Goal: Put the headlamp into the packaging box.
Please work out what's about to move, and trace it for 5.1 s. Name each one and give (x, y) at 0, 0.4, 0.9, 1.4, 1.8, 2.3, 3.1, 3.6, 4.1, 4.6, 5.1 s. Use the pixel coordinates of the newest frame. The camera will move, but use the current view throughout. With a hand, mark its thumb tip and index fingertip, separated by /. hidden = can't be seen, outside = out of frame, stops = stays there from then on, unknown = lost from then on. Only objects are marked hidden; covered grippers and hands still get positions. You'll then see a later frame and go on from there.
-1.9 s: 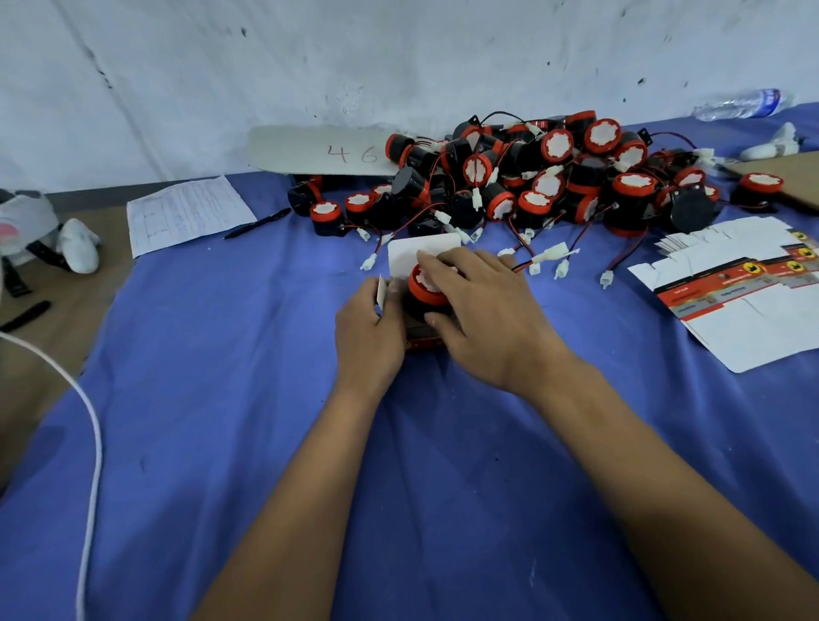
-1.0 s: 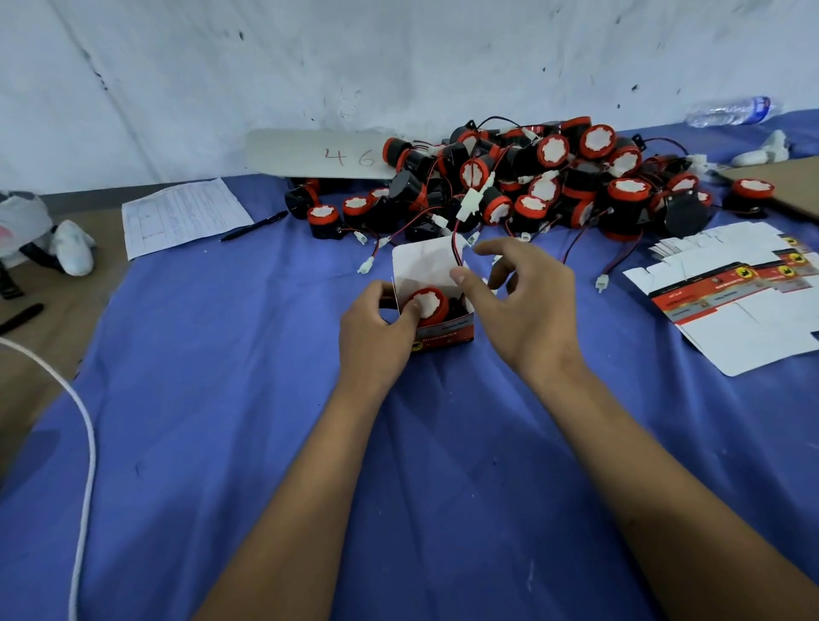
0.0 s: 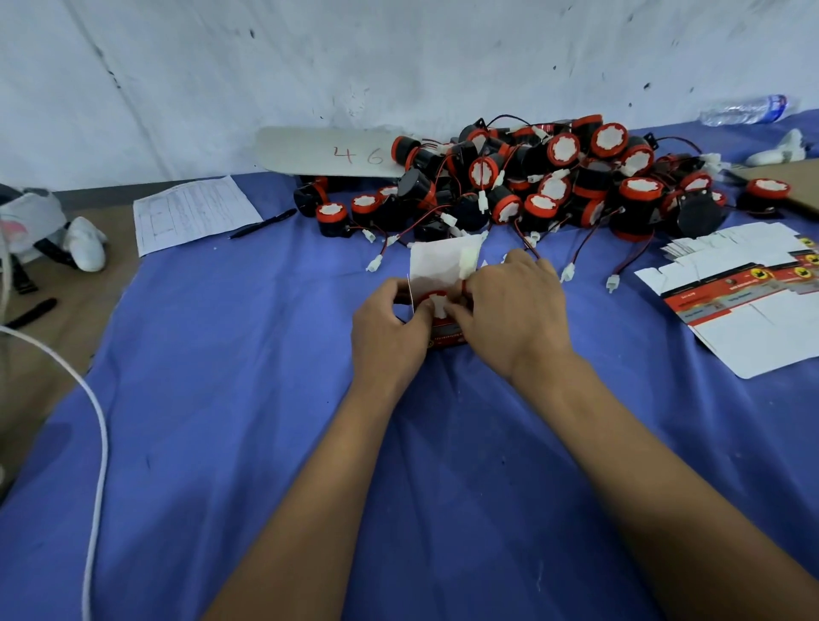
red and white packaging box: (443, 325) (439, 332) (437, 335) (451, 331) (465, 323) (452, 328) (472, 330) (471, 327) (471, 334) (477, 329) (480, 328)
red and black wired headlamp: (439, 307) (435, 306) (429, 305) (444, 305) (457, 305) (447, 308) hidden hidden hidden (473, 309) (479, 315)
left hand: (432, 296)/(433, 291) (417, 304)/(436, 304) (406, 288)/(409, 319) (427, 291)/(431, 310) (428, 293)/(432, 297) (441, 295)/(439, 302) (447, 297)/(444, 294) (431, 286)/(436, 311) (444, 288)/(443, 308) (461, 296)/(447, 293) (460, 290)/(446, 293)
right hand: (445, 292)/(472, 305) (438, 297)/(474, 299) (429, 291)/(460, 288) (452, 289)/(469, 299) (465, 252)/(473, 254) (472, 282)/(460, 282) (452, 310)/(479, 290) (449, 297)/(477, 283) (467, 290)/(478, 280) (465, 302)/(507, 308) (459, 300)/(469, 297)

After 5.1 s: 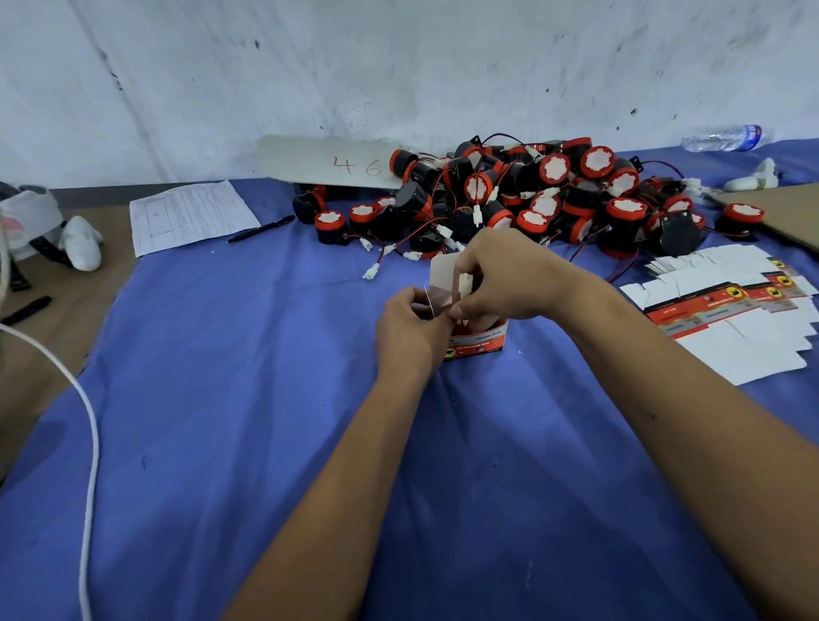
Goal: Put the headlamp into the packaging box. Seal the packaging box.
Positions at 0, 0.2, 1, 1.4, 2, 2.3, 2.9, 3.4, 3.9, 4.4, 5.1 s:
red and white packaging box: (473, 337) (473, 339) (476, 338) (473, 342) (471, 345) (466, 344) (479, 337) (466, 337) (465, 337) (454, 338) (454, 341)
left hand: (455, 299)/(441, 302) (453, 309)/(442, 305) (455, 308)/(449, 304) (442, 308)/(450, 324) (467, 319)/(462, 299) (463, 341)/(461, 290) (461, 346)/(442, 296) (439, 314)/(426, 325) (454, 317)/(426, 316) (416, 328)/(444, 324) (442, 334)/(445, 323)
right hand: (454, 309)/(464, 307) (455, 316)/(459, 317) (469, 310)/(456, 317) (462, 307)/(449, 305) (479, 324)/(461, 326) (470, 327)/(466, 325) (498, 281)/(493, 277) (488, 295)/(471, 286) (482, 313)/(464, 302) (462, 337)/(455, 321) (464, 329)/(445, 307)

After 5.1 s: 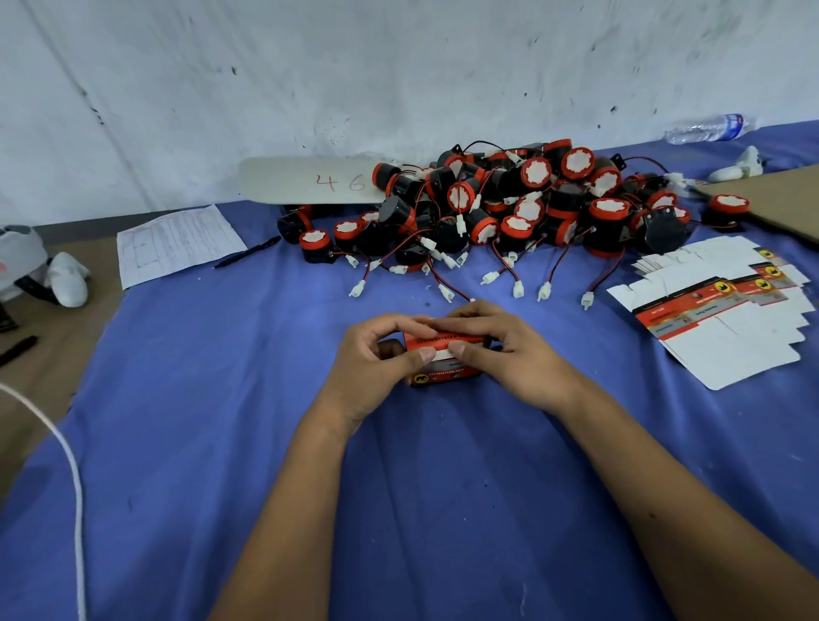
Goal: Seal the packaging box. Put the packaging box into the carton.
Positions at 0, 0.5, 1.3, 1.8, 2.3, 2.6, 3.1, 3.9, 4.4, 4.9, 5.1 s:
red and white packaging box: (440, 356) (438, 340) (442, 340) (436, 341) (441, 341) (435, 336) (435, 336) outside hidden hidden hidden
red and white packaging box: (687, 310) (687, 310) (687, 310) (687, 310) (687, 310) (687, 310) (687, 310) (687, 310) (687, 310) (720, 302) (668, 310)
left hand: (428, 350)/(430, 339) (434, 356)/(428, 336) (444, 346)/(448, 332) (454, 350)/(447, 338) (444, 354)/(444, 344) (423, 350)/(428, 334) (431, 356)/(422, 348) outside unknown
right hand: (449, 344)/(428, 322) (460, 335)/(456, 323) (479, 338)/(471, 326) (468, 342)/(467, 341) (463, 347)/(468, 345) (459, 351)/(446, 337) (458, 350)/(451, 341) outside unknown

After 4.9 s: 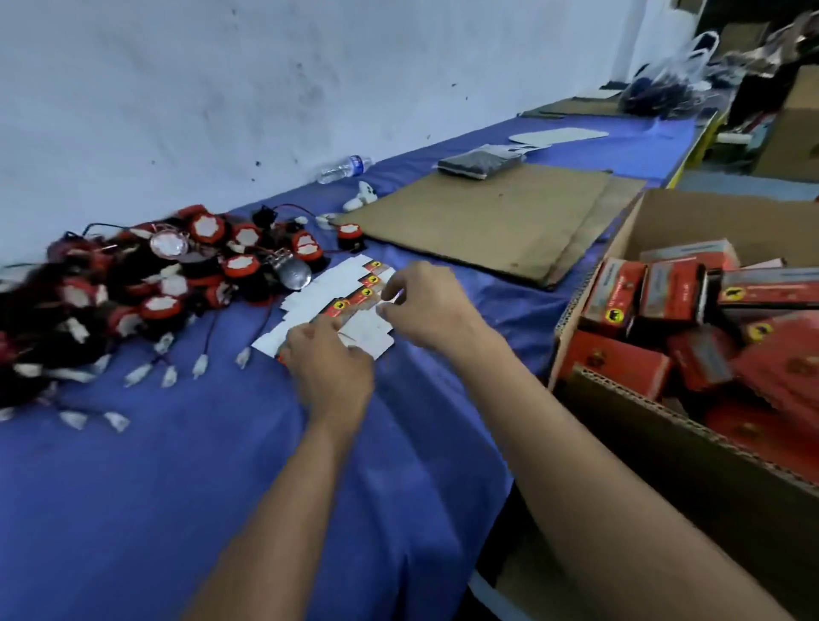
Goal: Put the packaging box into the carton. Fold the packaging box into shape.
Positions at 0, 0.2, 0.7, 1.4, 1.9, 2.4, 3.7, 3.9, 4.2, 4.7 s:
red and white packaging box: (330, 323) (315, 337) (323, 335) (135, 364) outside (16, 472) (71, 472) (72, 469) (66, 474) (60, 465)
left hand: (346, 356)/(336, 331) (287, 357)/(269, 341) (271, 341)/(271, 343) (103, 385)/(133, 354) outside (5, 527)/outside (37, 521)/outside (39, 525)/outside (44, 517)/outside (49, 508)/(31, 448)
right hand: (384, 308)/(388, 304) (309, 369)/(334, 316) (300, 362)/(339, 282) (124, 423)/(157, 304) outside outside (22, 426)/(12, 439) (31, 422)/outside (14, 416)/outside (44, 383)/outside

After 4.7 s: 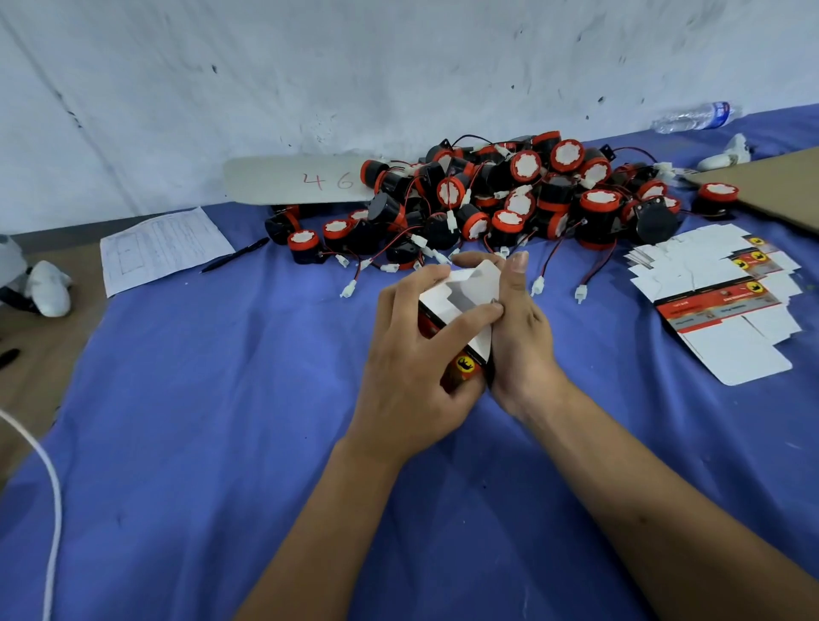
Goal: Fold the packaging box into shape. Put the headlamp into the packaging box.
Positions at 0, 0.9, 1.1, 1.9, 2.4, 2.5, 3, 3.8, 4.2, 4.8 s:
red and white packaging box: (458, 320) (431, 315) (428, 317) (434, 320) (437, 294) (429, 299) (412, 328) (396, 326) (389, 327) (406, 349)
red and black wired headlamp: (505, 227) (505, 227) (505, 227) (505, 227) (505, 227) (505, 227) (505, 227) (464, 315) (461, 324) (405, 311)
left hand: (473, 350)/(487, 298) (460, 342)/(400, 265) (445, 342)/(407, 275) (443, 345)/(418, 276) (420, 354)/(398, 276) (409, 347)/(393, 282) (378, 327)/(384, 318) (363, 325)/(363, 331) (354, 323)/(357, 325) (371, 317)/(382, 331)
right hand: (517, 250)/(455, 263) (438, 323)/(431, 258) (431, 329)/(427, 271) (436, 323)/(439, 289) (433, 337)/(447, 317) (446, 339)/(427, 326) (511, 258)/(487, 260) (476, 239)/(509, 282) (458, 338)/(443, 292) (411, 328)/(377, 276)

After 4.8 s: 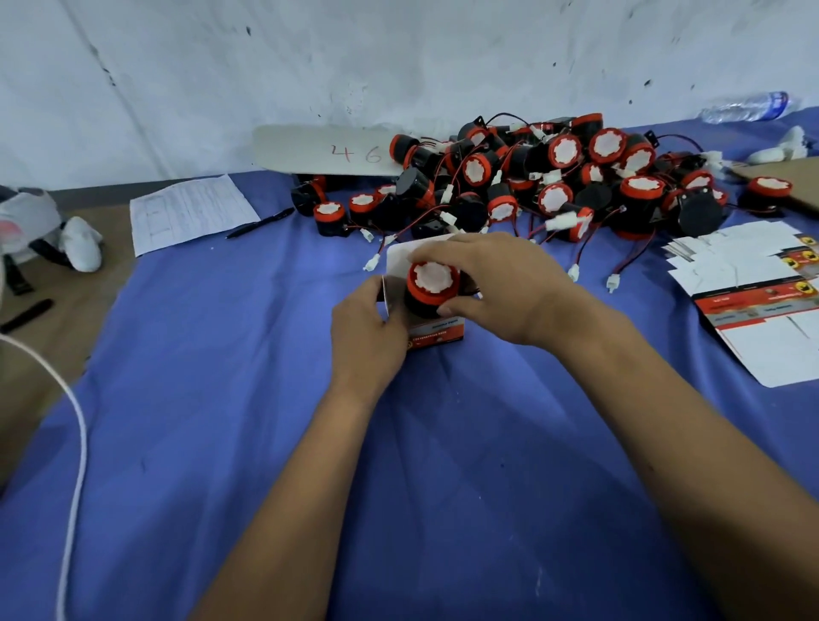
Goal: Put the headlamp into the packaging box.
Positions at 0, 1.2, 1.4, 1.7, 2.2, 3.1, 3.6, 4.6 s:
red and white packaging box: (430, 325) (435, 321) (433, 325) (427, 320) (423, 322) (425, 328) (452, 328) (432, 323)
red and black wired headlamp: (433, 286) (435, 305) (433, 308) (416, 269) (419, 300) hidden hidden hidden
left hand: (397, 290)/(407, 305) (415, 296)/(407, 296) (407, 297)/(411, 296) (373, 264)/(404, 290) (393, 267)/(402, 309) (406, 282)/(410, 312) (418, 295)/(416, 288) (423, 289)/(416, 298)
right hand: (437, 303)/(407, 248) (441, 262)/(450, 247) (448, 250)/(451, 248) (470, 214)/(472, 224) (433, 274)/(433, 286) (426, 280)/(438, 283) (438, 275)/(447, 282) (422, 280)/(434, 298)

